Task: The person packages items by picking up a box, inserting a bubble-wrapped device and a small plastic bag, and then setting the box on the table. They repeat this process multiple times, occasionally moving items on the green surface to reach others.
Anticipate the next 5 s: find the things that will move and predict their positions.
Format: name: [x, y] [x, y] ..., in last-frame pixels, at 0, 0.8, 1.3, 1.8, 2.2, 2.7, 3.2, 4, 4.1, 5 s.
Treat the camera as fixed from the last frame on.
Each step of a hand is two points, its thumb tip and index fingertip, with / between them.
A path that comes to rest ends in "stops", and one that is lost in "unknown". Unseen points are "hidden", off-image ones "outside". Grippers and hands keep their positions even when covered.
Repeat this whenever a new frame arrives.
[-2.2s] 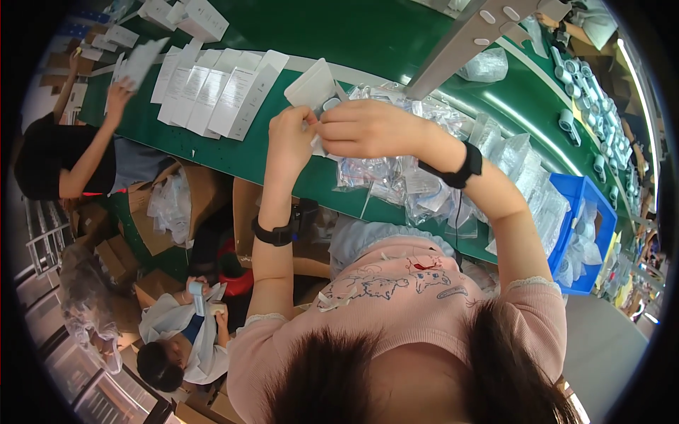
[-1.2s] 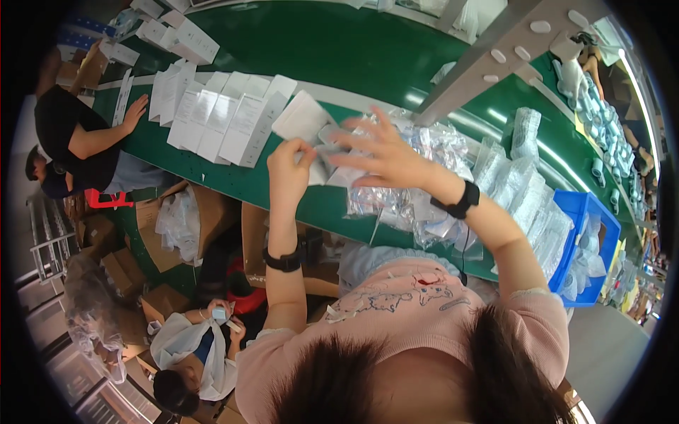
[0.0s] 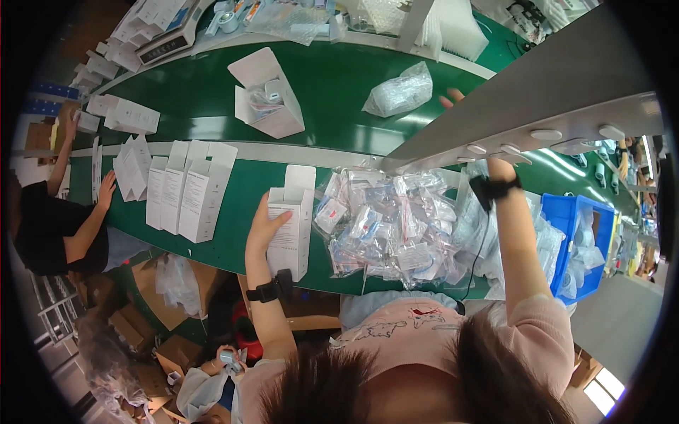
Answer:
white carton box: [290, 225] [325, 225] [387, 245] [368, 235] [349, 236] [323, 213] [283, 235] [376, 204] [361, 209] [303, 187]
bubble-wrapped handheld fan: [401, 91] [488, 160] [495, 266] [426, 231] [405, 190] [325, 206] [237, 223] [352, 182] [336, 186] [299, 176]
bubble-wrapped item: hidden hidden hidden hidden hidden [443, 147] [409, 117] [580, 245] [580, 237] hidden
left hand: [291, 218]/[272, 192] [339, 245]/[300, 211] [392, 264]/[354, 233] [400, 249]/[353, 237] [372, 221]/[349, 229] [348, 225]/[300, 227] [279, 221]/[241, 232] [367, 208]/[331, 207] [358, 212]/[321, 212] [303, 204]/[294, 193]
right hand: [452, 121]/[445, 104] [504, 135]/[497, 106] [518, 189]/[482, 175] [427, 208]/[485, 185] [396, 192]/[460, 164] [413, 198]/[415, 193] [396, 117]/[408, 97] [565, 250]/[573, 236] [562, 235]/[570, 221] [432, 191]/[432, 184]

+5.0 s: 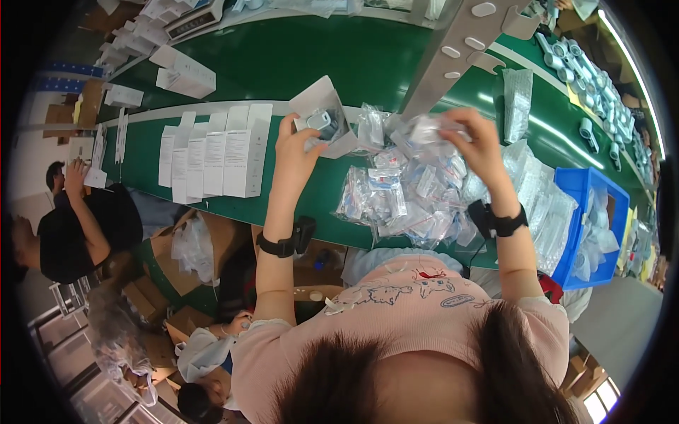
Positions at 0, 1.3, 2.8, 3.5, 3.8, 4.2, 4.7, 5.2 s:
white carton box: [321, 120] [315, 118] [299, 35] stops
white carton box: [246, 154] [246, 154] [300, 186] [316, 148] [320, 153] [358, 162] [331, 164] [312, 146]
bubble-wrapped handheld fan: [517, 104] [517, 104] hidden hidden [472, 108] [456, 134] [373, 102] [364, 101]
small plastic accessory bag: [422, 136] [319, 122] hidden hidden hidden hidden hidden hidden
small plastic accessory bag: hidden hidden [381, 86] [381, 86] [381, 86] [381, 86] [353, 84] [333, 83]
right hand: [443, 132]/[442, 124] [341, 148]/[340, 144] [372, 134]/[368, 114] [451, 95]/[441, 66] [498, 83]/[504, 63] [535, 109]/[527, 87] [394, 98]/[420, 77] [368, 94]/[396, 78]

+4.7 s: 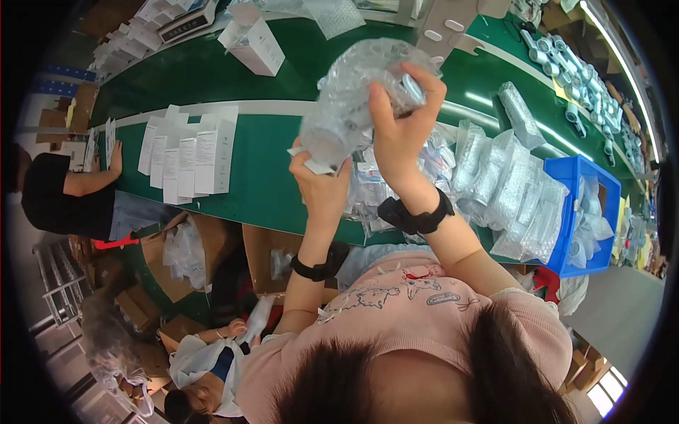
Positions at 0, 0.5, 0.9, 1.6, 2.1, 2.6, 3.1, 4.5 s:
white carton box: [320, 154] [300, 136] [271, 149] [295, 136] [309, 138] [315, 134] [309, 30] [210, 45]
white carton box: [214, 155] [214, 155] [214, 155] [214, 155] [214, 155] [214, 155] [260, 151] [365, 133]
bubble-wrapped handheld fan: [361, 101] [334, 98] [277, 147] [303, 139] [311, 139] [320, 139] [314, 30] hidden
bubble-wrapped handheld fan: [520, 114] [520, 114] [520, 114] [520, 114] [520, 114] [520, 114] [520, 114] [440, 130]
small plastic accessory bag: [340, 79] [321, 80] [309, 82] [346, 111] [318, 155] hidden hidden hidden
left hand: [351, 159]/[300, 149] [353, 153]/[304, 150] [304, 164]/[266, 169] [301, 154]/[291, 153] [305, 148]/[300, 147] [303, 146]/[293, 141] [265, 179]/[247, 149] [369, 172]/[342, 139]
right hand: [380, 82]/[404, 62] [355, 81]/[381, 66] [316, 86]/[309, 65] [347, 114]/[338, 94] [324, 181]/[326, 166] [329, 164]/[327, 102] [305, 51]/[339, 14] [473, 96]/[455, 85]

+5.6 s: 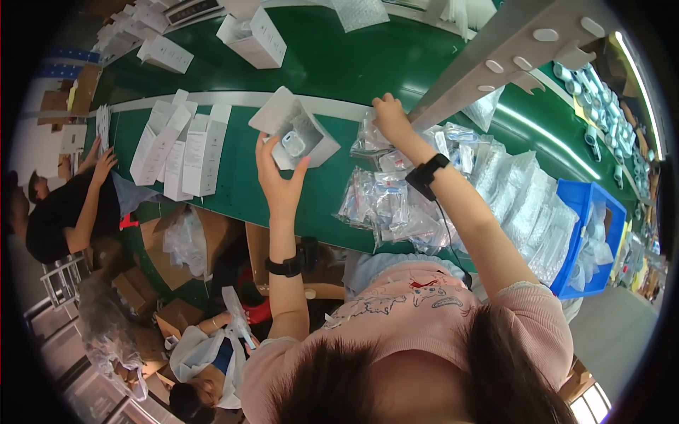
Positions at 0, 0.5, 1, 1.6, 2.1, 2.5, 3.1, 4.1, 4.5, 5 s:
white carton box: [294, 132] [293, 131] [280, 135] [339, 21] [198, 48] stops
white carton box: [206, 153] [206, 153] [206, 153] [264, 156] [322, 180] [321, 178] [406, 179] [321, 141] [311, 149] [310, 151]
bubble-wrapped handheld fan: [483, 107] [483, 107] [483, 107] [483, 107] [483, 107] [420, 65] [520, 167] [332, 144] [319, 156] hidden
small plastic accessory bag: [373, 129] [299, 142] [297, 145] [332, 27] hidden hidden hidden hidden hidden hidden
small plastic accessory bag: hidden hidden hidden hidden hidden hidden hidden [455, 137] [448, 146] [321, 153]
left hand: [309, 155]/[283, 142] [292, 147]/[284, 144] [279, 145]/[271, 146] [258, 174]/[252, 142] [312, 171]/[306, 152] [317, 176]/[303, 150] [403, 198]/[379, 155] [331, 161]/[293, 154] [317, 165]/[306, 157] [306, 147]/[297, 148]
right hand: [379, 121]/[377, 101] [316, 130]/[312, 122] [319, 157]/[291, 132] [329, 60]/[357, 20] [447, 115]/[449, 118] [425, 57]/[446, 54] [524, 127]/[493, 99] [472, 138]/[464, 125] [476, 146]/[471, 136] [345, 156]/[336, 149]

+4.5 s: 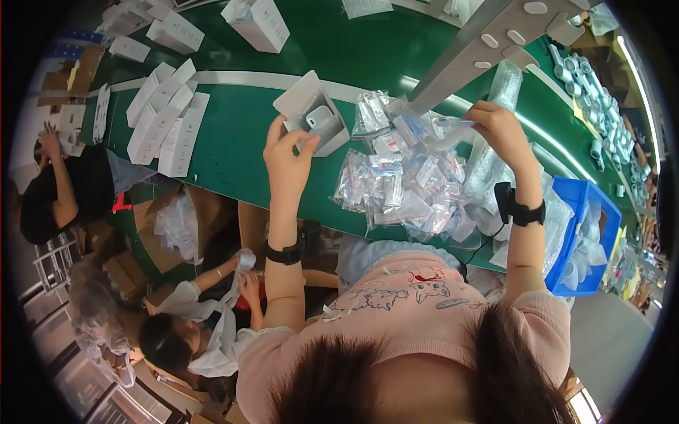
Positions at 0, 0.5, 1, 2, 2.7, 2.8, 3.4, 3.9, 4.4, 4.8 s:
white carton box: [312, 117] [311, 116] [295, 116] [245, 4] stops
white carton box: [182, 138] [182, 138] [182, 138] [280, 140] [316, 148] [321, 138] [397, 128] [367, 130] [299, 121] [301, 120]
bubble-wrapped handheld fan: [505, 85] [505, 85] [505, 85] hidden [477, 86] [489, 86] [529, 131] [426, 145] [309, 121] [302, 116]
small plastic accessory bag: [448, 131] [321, 123] [316, 127] hidden hidden hidden hidden hidden hidden hidden
small plastic accessory bag: hidden hidden hidden hidden hidden hidden hidden hidden [367, 116] [322, 127]
left hand: [316, 140]/[305, 131] [306, 122]/[297, 123] [299, 124]/[294, 127] [289, 166]/[250, 137] [316, 144]/[299, 109] [317, 150]/[300, 105] [419, 171]/[383, 135] [397, 172]/[357, 151] [314, 148]/[281, 130] [293, 136]/[284, 133]
right hand: [476, 133]/[471, 122] [344, 128]/[336, 120] [340, 147]/[315, 120] [343, 110]/[355, 66] [455, 59]/[450, 66] [479, 75]/[468, 68] [484, 113]/[518, 100] [398, 138]/[397, 101] [371, 106]/[360, 89] [345, 115]/[339, 104]

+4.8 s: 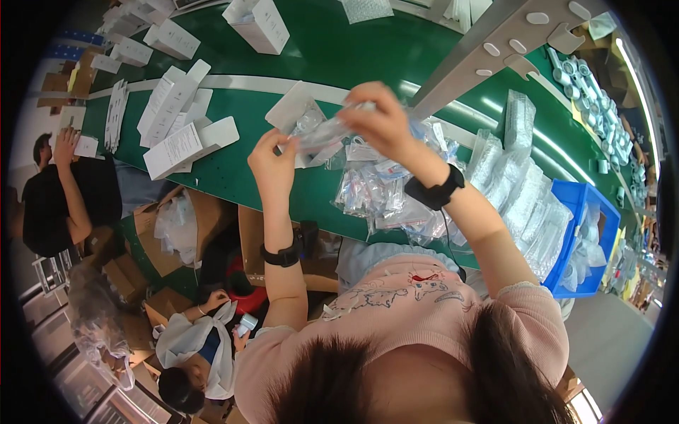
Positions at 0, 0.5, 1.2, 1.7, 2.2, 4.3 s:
white carton box: [304, 125] [315, 128] [365, 22] stops
white carton box: [188, 148] [188, 148] [313, 144] [329, 166] [365, 153] [349, 139]
bubble-wrapped handheld fan: [519, 120] [519, 120] [519, 120] [496, 118] [496, 150] [359, 159]
left hand: [297, 141]/[288, 139] [296, 135]/[290, 134] [322, 149]/[292, 118] [329, 154]/[320, 126] [365, 172]/[341, 127] [346, 156]/[336, 149]
right hand: [349, 121]/[343, 111] [329, 148]/[329, 93] [362, 83]/[393, 43] [486, 101]/[499, 85] [510, 129]/[505, 98] [418, 141]/[420, 128]

